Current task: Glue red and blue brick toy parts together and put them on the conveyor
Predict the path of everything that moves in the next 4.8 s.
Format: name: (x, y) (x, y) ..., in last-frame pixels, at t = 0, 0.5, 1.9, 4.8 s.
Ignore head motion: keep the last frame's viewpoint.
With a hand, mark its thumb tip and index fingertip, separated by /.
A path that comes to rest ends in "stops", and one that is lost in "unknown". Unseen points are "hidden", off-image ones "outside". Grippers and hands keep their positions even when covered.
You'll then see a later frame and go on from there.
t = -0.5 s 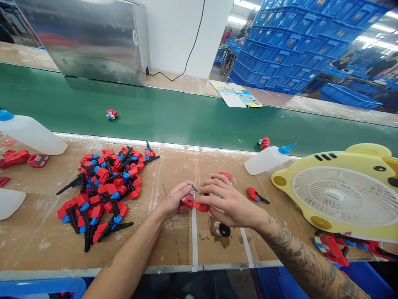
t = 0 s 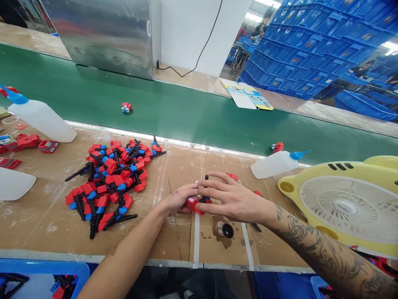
red and blue brick toy body: (192, 203) (189, 212) (201, 167) hidden
red and blue toy arm with black barrel: (203, 202) (193, 202) (196, 176) (235, 136)
red and blue brick toy body: (233, 177) (233, 177) (233, 177) (201, 179)
left hand: (200, 191)/(204, 194) (203, 200)/(199, 208) (184, 170)/(191, 169) (208, 180)/(208, 177)
right hand: (212, 205)/(198, 208) (205, 211)/(193, 218) (197, 184)/(197, 156) (238, 140)/(240, 133)

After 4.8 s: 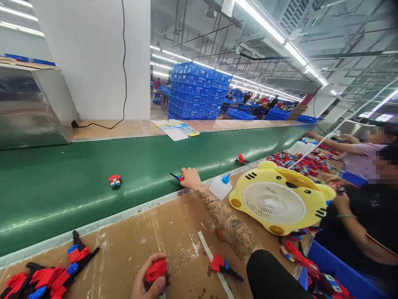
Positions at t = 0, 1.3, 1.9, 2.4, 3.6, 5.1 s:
red and blue brick toy body: hidden (192, 234) outside outside hidden outside
red and blue toy arm with black barrel: (179, 178) (204, 221) outside outside outside outside
red and blue brick toy body: (157, 270) (163, 276) (158, 278) (154, 280) stops
left hand: (162, 276)/(165, 258) (166, 278)/(160, 261) outside/(167, 270) outside unknown
right hand: (183, 181)/(182, 172) (211, 229)/(198, 223) outside/(182, 288) outside outside/(193, 296) outside

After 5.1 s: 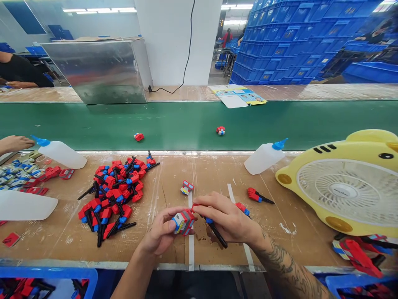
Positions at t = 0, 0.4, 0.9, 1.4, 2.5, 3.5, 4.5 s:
red and blue brick toy body: (183, 222) (184, 225) (182, 222) (196, 208) (209, 169) (187, 182) (186, 186)
red and blue toy arm with black barrel: (211, 224) (214, 231) (213, 241) (206, 193) (218, 168) (202, 191) (199, 191)
left hand: (175, 224)/(189, 211) (175, 232)/(189, 212) (179, 221)/(190, 211) (187, 203)/(195, 196) (217, 170)/(210, 158) (181, 180)/(187, 173) (193, 197)/(187, 178)
right hand: (213, 215)/(192, 210) (212, 220)/(192, 216) (203, 225)/(185, 219) (199, 227)/(210, 181) (223, 166)/(215, 165) (206, 184)/(206, 190) (198, 186)/(200, 191)

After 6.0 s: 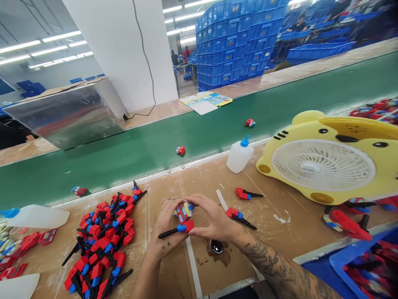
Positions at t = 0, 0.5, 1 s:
red and blue brick toy body: (184, 212) (172, 181) (167, 179)
red and blue toy arm with black barrel: (180, 228) (167, 188) (163, 189)
left hand: (187, 227)/(183, 200) (178, 188)/(171, 182) (174, 185)/(165, 179)
right hand: (189, 233)/(183, 199) (221, 188)/(218, 184) (190, 124)/(193, 124)

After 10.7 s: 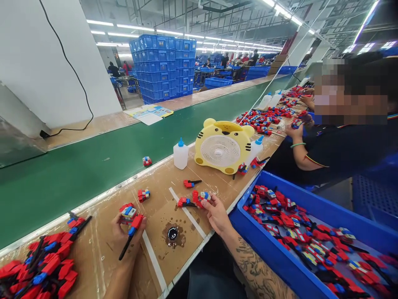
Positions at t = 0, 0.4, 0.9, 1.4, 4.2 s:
red and blue brick toy body: (124, 214) (127, 216) (122, 217) (124, 216) (115, 171)
red and blue toy arm with black barrel: (126, 226) (136, 224) (132, 224) (132, 223) (120, 171)
assembled brick toy with black barrel: (200, 198) (175, 200) (147, 212) (147, 213) hidden
right hand: (202, 201)/(204, 196) (173, 208)/(175, 198) (147, 224)/(148, 209) (146, 227)/(148, 211) (143, 159)/(142, 161)

